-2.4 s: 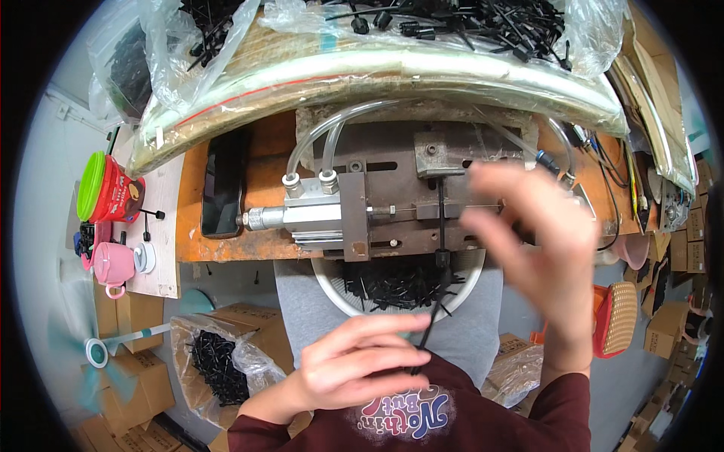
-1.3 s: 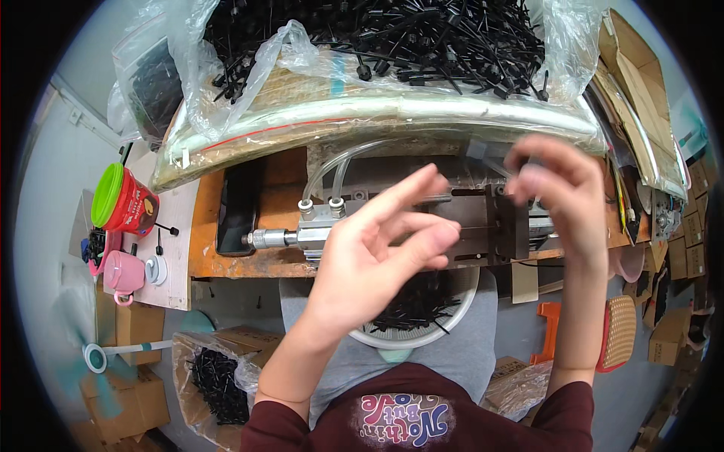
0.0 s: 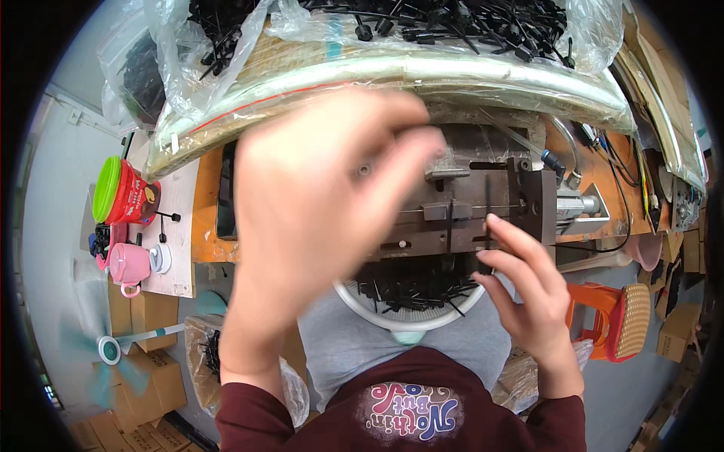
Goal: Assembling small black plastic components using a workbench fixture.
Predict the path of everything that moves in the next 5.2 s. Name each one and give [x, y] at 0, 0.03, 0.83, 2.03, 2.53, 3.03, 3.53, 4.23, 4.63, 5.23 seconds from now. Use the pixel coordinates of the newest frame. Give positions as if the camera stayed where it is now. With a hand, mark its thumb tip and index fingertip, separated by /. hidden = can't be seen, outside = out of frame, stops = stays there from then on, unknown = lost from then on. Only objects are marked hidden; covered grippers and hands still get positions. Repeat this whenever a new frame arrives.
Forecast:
black plastic stem with cap: [489, 220] [480, 228] [446, 218] hidden hidden hidden hidden hidden hidden hidden
black plastic stem with cap: hidden hidden [395, 39] [375, 295] [420, 323] [427, 244] [440, 202] [434, 240] hidden hidden
black plastic stem with cap: hidden hidden hidden hidden hidden hidden [439, 17] [530, 2] [520, 81] [478, 217]
left hand: [423, 176]/[417, 140] [399, 114]/[394, 84] [349, 52]/[372, 29] [351, 296]/[371, 285] [411, 368]/[413, 350] [432, 312]/[432, 286] [446, 266]/[444, 247] [428, 301]/[426, 281] [383, 293]/[390, 255] [322, 85]/[332, 71]
right hand: [480, 276]/[485, 256] [475, 278]/[479, 259] [476, 166]/[490, 134] [383, 299]/[385, 297] [418, 327]/[416, 327] [510, 190]/[522, 167] [443, 28]/[448, 11] outside [481, 143]/[503, 112] [452, 233]/[475, 208]

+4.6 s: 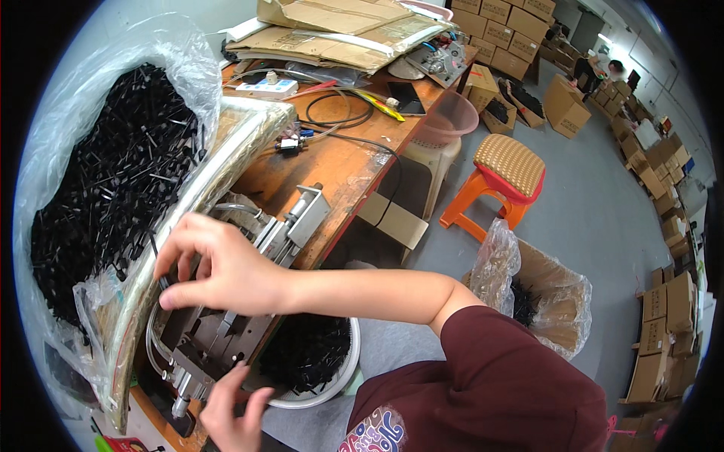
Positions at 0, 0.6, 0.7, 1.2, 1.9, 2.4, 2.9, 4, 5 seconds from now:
black plastic stem with cap: [157, 258] [231, 316] [226, 325] [240, 333] [233, 309] [242, 319] [238, 317] hidden hidden
black plastic stem with cap: hidden hidden hidden hidden hidden [131, 235] [102, 274] [232, 323] hidden
black plastic stem with cap: hidden hidden hidden hidden hidden hidden hidden [192, 251] [225, 335]
left hand: [263, 390]/[240, 369] [133, 324]/[132, 312] [134, 329]/[132, 316] [142, 332]/[138, 318] [120, 274]/[113, 257] [138, 232]/[131, 222] [110, 292]/[106, 275] [273, 349]/[251, 335] [159, 295]/[147, 281]
right hand: [170, 305]/[168, 277] [227, 338]/[223, 315] [230, 343]/[225, 321] [243, 353]/[238, 333] [261, 347]/[249, 331] [280, 341]/[266, 337] [279, 344]/[262, 337] [215, 284]/[201, 263] [222, 325]/[205, 307]

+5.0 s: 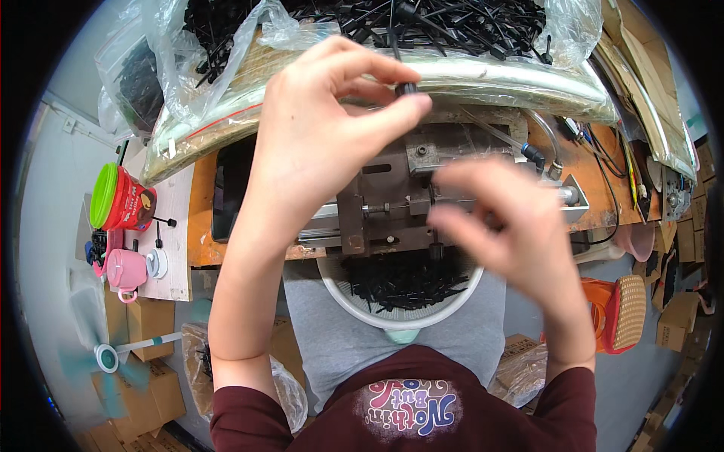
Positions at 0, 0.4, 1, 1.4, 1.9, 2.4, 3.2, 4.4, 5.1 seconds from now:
black plastic stem with cap: [399, 66] [436, 191] [438, 205] hidden hidden hidden hidden hidden hidden
black plastic stem with cap: hidden [409, 40] [502, 153] [437, 220] [433, 220] hidden hidden hidden hidden
black plastic stem with cap: hidden hidden hidden [390, 21] [398, 59] [434, 208] [454, 188] hidden hidden
black plastic stem with cap: hidden hidden hidden hidden hidden [442, 22] [454, 213] [437, 214] [434, 211]
left hand: [408, 104]/[405, 74] [438, 267]/[442, 237] [438, 268]/[440, 248] [395, 36]/[381, 20] [403, 100]/[395, 75] [438, 274]/[439, 256] [414, 237]/[418, 188] [324, 33]/[329, 6] [374, 32]/[371, 20]
right hand: [442, 208]/[449, 174] [430, 49]/[436, 44] [493, 201]/[496, 157] [447, 269]/[446, 251] [450, 201]/[456, 175] [462, 25]/[448, 9] [500, 203]/[487, 184] [449, 271]/[446, 255] [443, 265]/[442, 251]

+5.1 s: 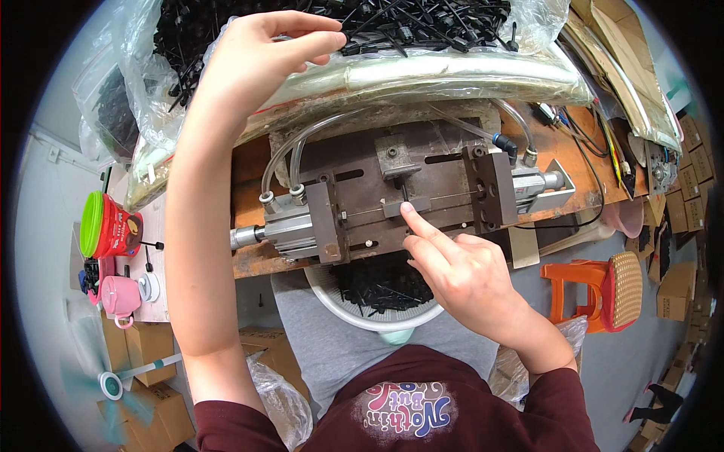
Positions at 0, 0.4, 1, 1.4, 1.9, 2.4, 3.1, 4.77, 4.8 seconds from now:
black plastic stem with cap: [345, 25] [389, 135] [409, 205] [405, 217] hidden hidden hidden hidden hidden
black plastic stem with cap: hidden hidden [451, 51] [471, 79] [411, 216] [409, 220] hidden hidden hidden
black plastic stem with cap: hidden hidden hidden hidden [336, 35] [339, 32] [410, 206] hidden hidden
left hand: [332, 44]/[330, 31] [376, 211]/[397, 169] [413, 265]/[414, 244] [391, 137]/[391, 105] [328, 46]/[334, 31] [345, 62]/[336, 44] [416, 263]/[416, 243] [415, 280]/[415, 256] [416, 277]/[415, 255]
right hand: [424, 263]/[420, 250] [435, 212]/[440, 188] [459, 64]/[446, 41] [489, 117]/[485, 82] [430, 268]/[422, 252] [436, 243]/[430, 217] [476, 123]/[473, 102] [483, 66]/[484, 57] [485, 66]/[485, 56]

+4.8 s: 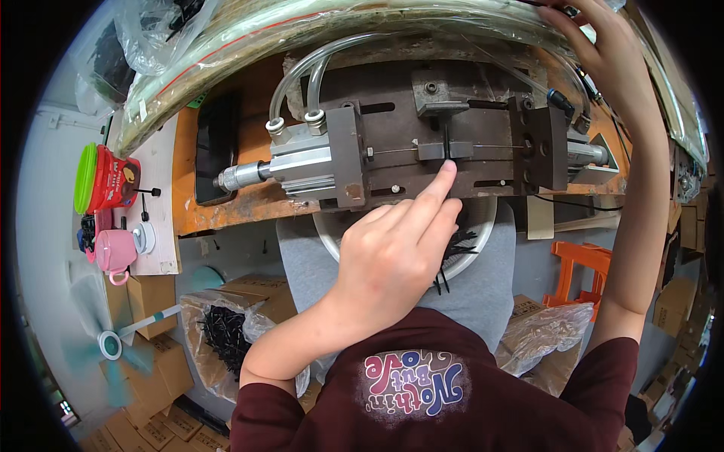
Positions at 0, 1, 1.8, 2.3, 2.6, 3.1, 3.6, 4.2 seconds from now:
black plastic stem with cap: [549, 5] [443, 157] hidden hidden hidden hidden hidden hidden
black plastic stem with cap: hidden hidden outside [439, 153] [444, 147] [447, 167] hidden hidden
black plastic stem with cap: hidden hidden hidden outside outside [481, 170] [438, 148] hidden
black plastic stem with cap: hidden hidden hidden hidden hidden hidden outside [484, 82]
left hand: [443, 230]/[447, 205] outside outside [445, 231]/[449, 203] [447, 213]/[450, 189] [428, 68]/[419, 29] outside outside
right hand: [542, 13]/[543, 4] [461, 219]/[457, 201] outside outside outside [475, 220]/[485, 198] [446, 215]/[451, 197] [494, 194]/[527, 89]

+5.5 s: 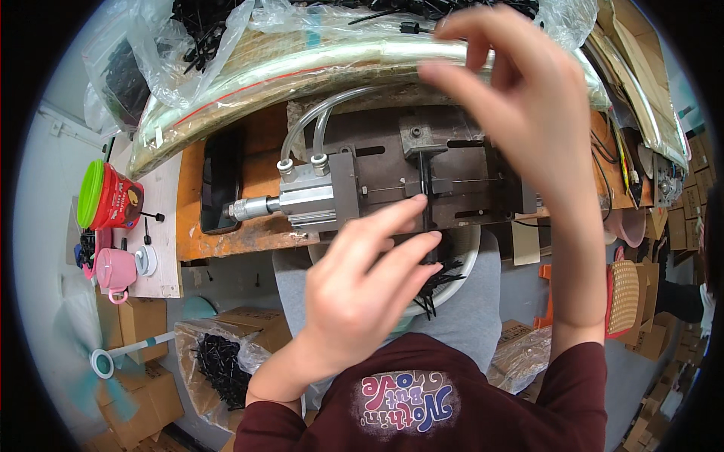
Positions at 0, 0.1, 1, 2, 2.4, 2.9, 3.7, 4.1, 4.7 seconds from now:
black plastic stem with cap: hidden hidden hidden [425, 6] [423, 96] [425, 191] [429, 184] hidden hidden
bunch of black plastic stems: hidden hidden hidden hidden hidden [458, 18] outside outside [473, 234]
left hand: [424, 269]/[430, 236] [432, 262]/[437, 235] [392, 17]/[389, 8] [399, 3]/outside [431, 152]/[426, 117] [434, 256]/[433, 236] [436, 247]/[433, 229] [465, 308]/[461, 277] [449, 259]/[447, 211]
right hand: [427, 78]/[448, 51] [409, 34]/[441, 25] [450, 256]/[448, 238] [510, 88]/[511, 71] [499, 14]/outside [476, 23]/outside outside outside [466, 258]/[467, 224]

